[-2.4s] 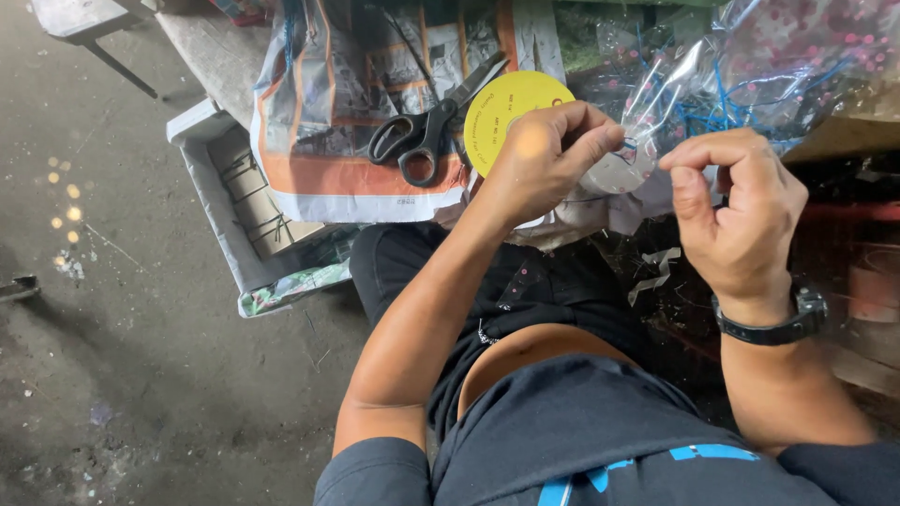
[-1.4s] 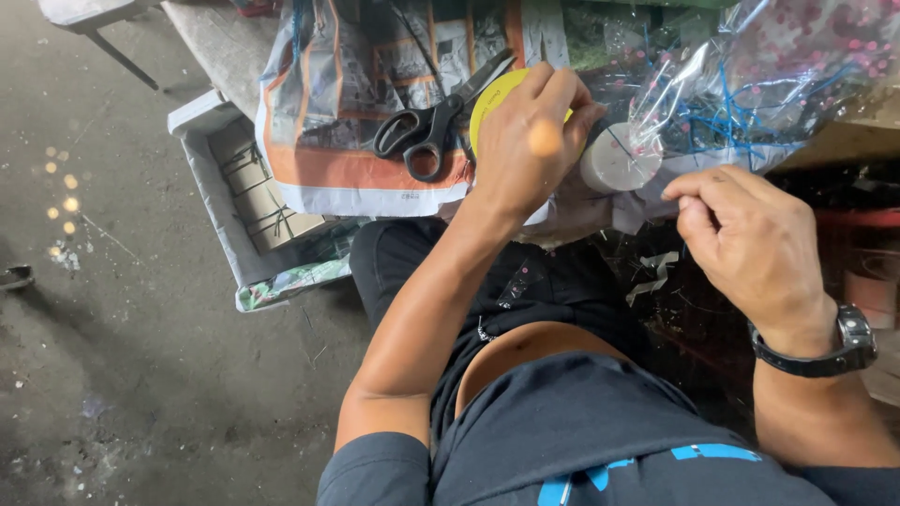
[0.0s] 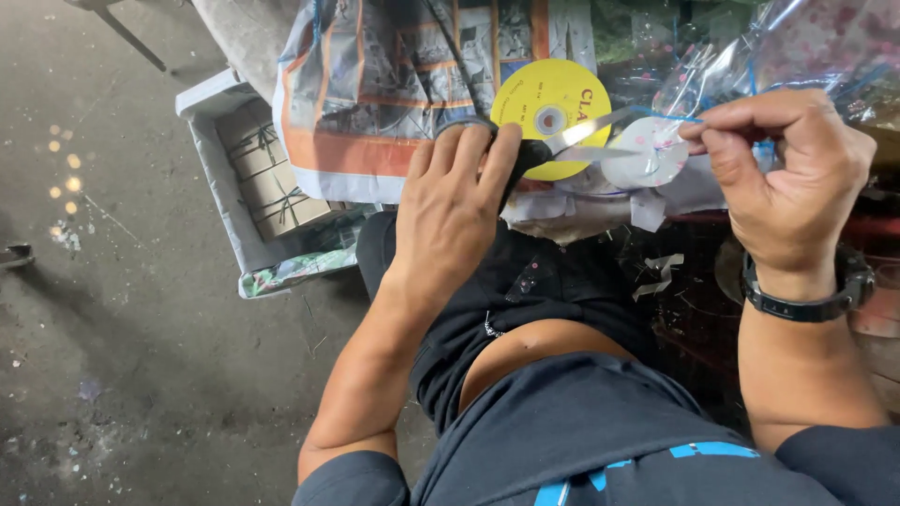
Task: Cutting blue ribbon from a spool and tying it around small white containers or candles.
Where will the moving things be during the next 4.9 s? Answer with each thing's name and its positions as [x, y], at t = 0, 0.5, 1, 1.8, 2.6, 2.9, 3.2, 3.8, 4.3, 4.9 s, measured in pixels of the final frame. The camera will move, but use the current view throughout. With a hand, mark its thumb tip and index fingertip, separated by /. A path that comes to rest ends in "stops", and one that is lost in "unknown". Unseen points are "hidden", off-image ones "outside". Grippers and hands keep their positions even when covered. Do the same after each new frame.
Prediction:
black-handled scissors: [534, 150] [565, 136] [591, 131] [429, 98] stops
white candle in clear wrap: [644, 153] [644, 153] [644, 153] [644, 153] [644, 153] [644, 153] [644, 153] [644, 153] [644, 153] [670, 126]
dark blue satin ribbon: hidden hidden hidden hidden [630, 198] [629, 206] [555, 63] [649, 95] [663, 111] [670, 138]
left hand: [493, 167]/[510, 132] [526, 129]/[559, 99] [540, 120]/[585, 96] [379, 122]/[390, 117] [621, 215]/[599, 203] [603, 205]/[603, 204] [549, 78]/[549, 93] [640, 96]/[643, 101] [624, 103]/[622, 109] [665, 160]/[664, 155]
right hand: [706, 120]/[721, 123] [713, 127]/[728, 128] [703, 129]/[714, 132] [739, 153]/[772, 113] [735, 192]/[730, 179] [659, 204]/[656, 193] [671, 199]/[714, 128] [722, 130]/[730, 69] [698, 109]/[698, 109] [719, 142]/[766, 103]

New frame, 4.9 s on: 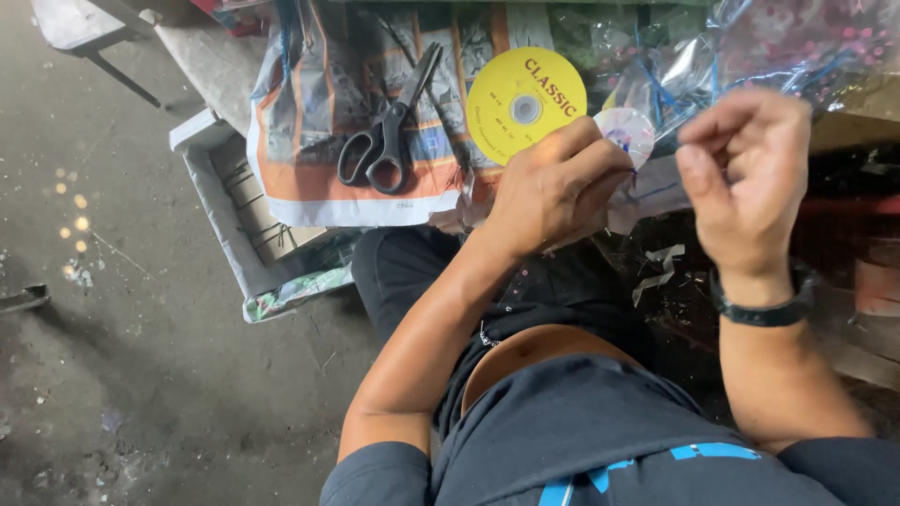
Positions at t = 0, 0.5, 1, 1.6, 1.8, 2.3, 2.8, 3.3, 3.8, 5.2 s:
black-handled scissors: [391, 122] [391, 122] [391, 122] [391, 122] [391, 122] [391, 122] [391, 122] [391, 122] [391, 122] [595, 237]
white candle in clear wrap: [623, 139] [624, 149] [634, 147] [626, 152] [622, 158] [605, 154] [600, 151] [604, 144] [603, 151] [618, 136]
dark blue satin ribbon: [626, 149] [616, 143] [619, 128] [616, 142] [615, 146] [610, 143] [598, 154] [609, 154] [619, 170] [632, 146]
left hand: [623, 171]/[622, 166] [605, 154]/[600, 157] [626, 137]/[619, 139] [598, 139]/[598, 146] [614, 143]/[610, 141] [601, 129]/[602, 133] [563, 176]/[557, 177] [597, 180]/[571, 195] [569, 210]/[567, 186] [599, 283]/[607, 236]
right hand: [671, 151]/[713, 110] [637, 144]/[646, 140] [633, 148]/[634, 142] [641, 129]/[639, 135] [648, 134]/[643, 140] [625, 144]/[632, 144] [652, 150]/[649, 95] [629, 115]/[614, 118] [622, 143]/[641, 102] [659, 162]/[660, 166]

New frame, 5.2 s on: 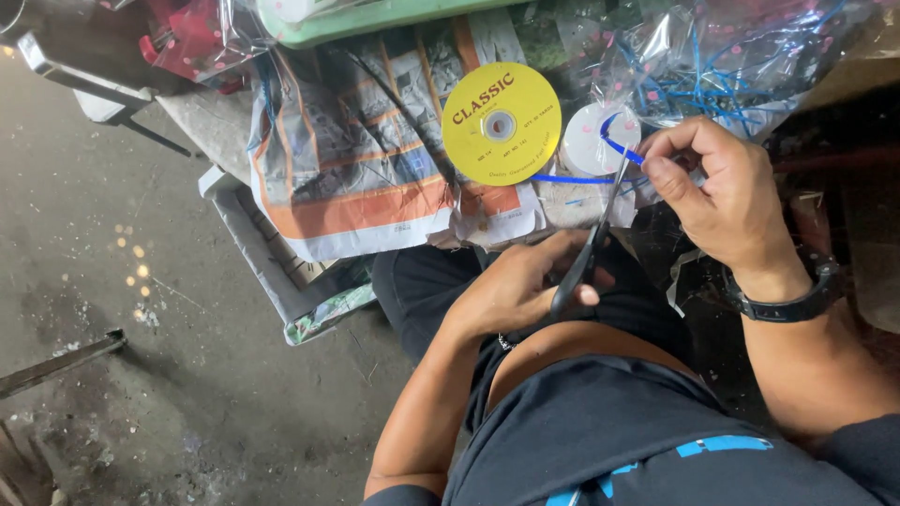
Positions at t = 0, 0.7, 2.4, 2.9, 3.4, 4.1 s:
black-handled scissors: [592, 245] [495, 173] [395, 139] [382, 138] [393, 164] [395, 163]
white candle in clear wrap: [599, 139] [606, 146] hidden outside stops
dark blue satin ribbon: [619, 145] [617, 144] hidden outside stops
left hand: [596, 296]/[604, 241] [461, 220]/[470, 153] [419, 174]/[367, 131] [402, 173]/[361, 140] [388, 213]/[375, 180] [251, 74]/[247, 68]
right hand: [648, 158]/[652, 161] [629, 130]/[605, 83] unknown

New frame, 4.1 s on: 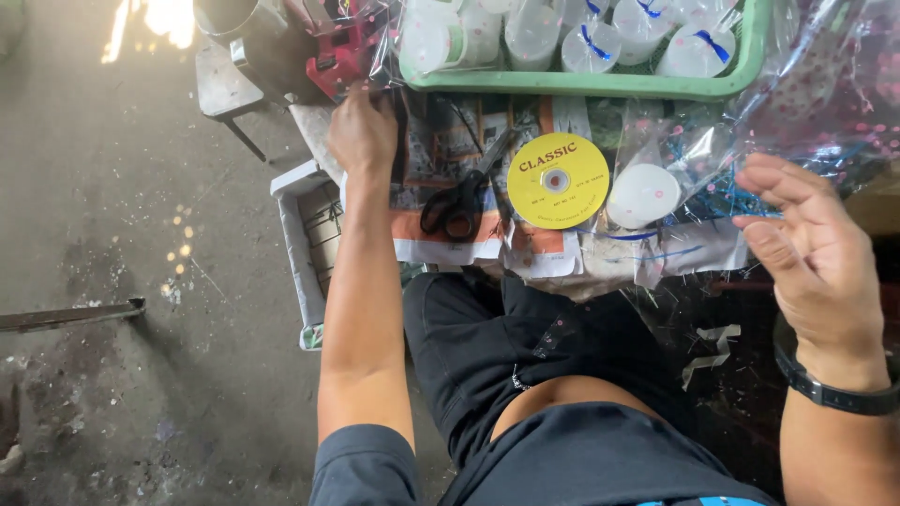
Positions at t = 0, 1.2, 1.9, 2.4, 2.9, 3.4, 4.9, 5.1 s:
thin light blue string: hidden hidden [362, 93] [482, 170] [618, 258] [424, 184] [566, 214] [566, 216]
left hand: [376, 99]/[373, 95] [344, 141]/[346, 147] [340, 103]/[336, 107] [506, 250]/[485, 252] [500, 231]/[494, 178] [493, 185]/[510, 167] [645, 202]/[632, 203] [645, 207]/[627, 209]
right hand: [753, 224]/[753, 181] [769, 196]/[767, 152] [748, 194]/[744, 155] [550, 285]/[555, 221] [643, 267]/[636, 269] [689, 222]/[721, 141] [669, 205]/[666, 183] [664, 201]/[672, 188]

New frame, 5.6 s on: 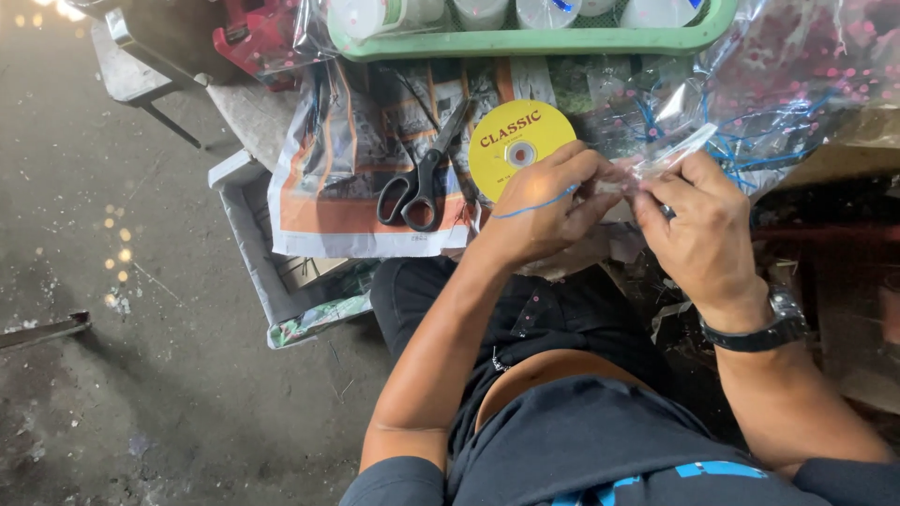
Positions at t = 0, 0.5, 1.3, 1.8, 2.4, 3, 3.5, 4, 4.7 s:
white candle in clear wrap: [619, 200] [619, 204] [617, 198] [603, 242] [612, 225] [607, 181] [633, 193] [651, 149] [616, 191]
thin light blue string: [539, 205] [533, 209] [530, 212] hidden hidden [633, 193] [630, 197] [627, 202] [605, 191]
left hand: [612, 196]/[613, 178] [606, 194]/[619, 187] [604, 189]/[601, 188] [462, 121]/[501, 95] [608, 198]/[582, 200] [610, 253]/[612, 265] [617, 202]/[607, 199] [648, 247]/[642, 227] [602, 208]/[621, 212]
right hand: [638, 188]/[643, 190] [632, 186]/[634, 188] [612, 193]/[618, 177] [620, 227]/[607, 231] [587, 230]/[587, 221] [679, 160]/[651, 164] [693, 166]/[669, 187] [736, 156]/[698, 158] [644, 167]/[620, 190]

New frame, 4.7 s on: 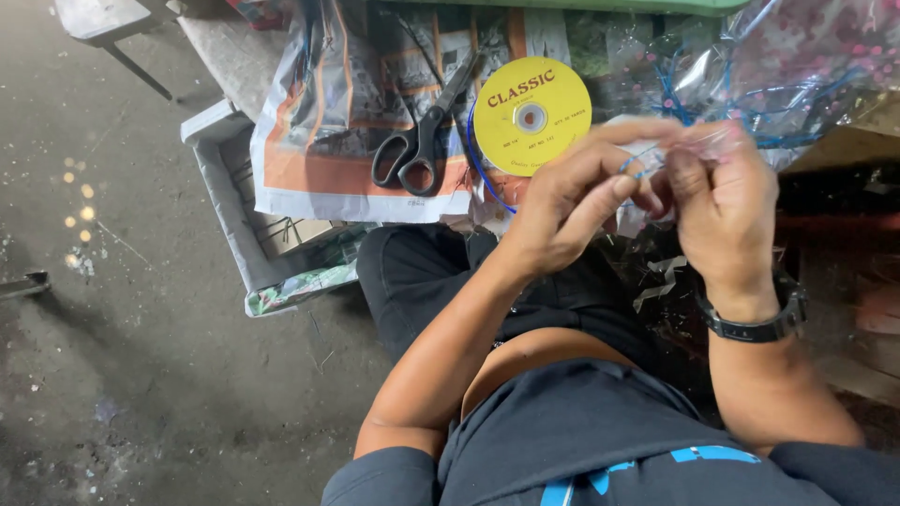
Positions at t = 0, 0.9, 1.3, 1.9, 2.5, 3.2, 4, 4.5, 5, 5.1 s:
thin light blue string: [631, 164] [643, 166] [644, 168] [658, 139] [691, 122] [680, 138] [668, 154] [642, 167] [660, 215] [648, 223]
left hand: [631, 182]/[649, 188] [641, 211]/[636, 224] [640, 204]/[634, 217] [655, 147]/[650, 129] [672, 126]/[667, 119] [663, 136]/[648, 151] [651, 131]/[625, 141] [628, 110]/[598, 111] [643, 135]/[628, 140] [648, 131]/[629, 137]
right hand: [677, 140]/[642, 166] [652, 130]/[666, 134] [680, 165]/[651, 150] [635, 144]/[652, 152] [669, 124]/[665, 125] [691, 134]/[681, 129] [696, 169]/[702, 174] [679, 233]/[657, 231] [668, 196]/[651, 187] [656, 198]/[647, 191]

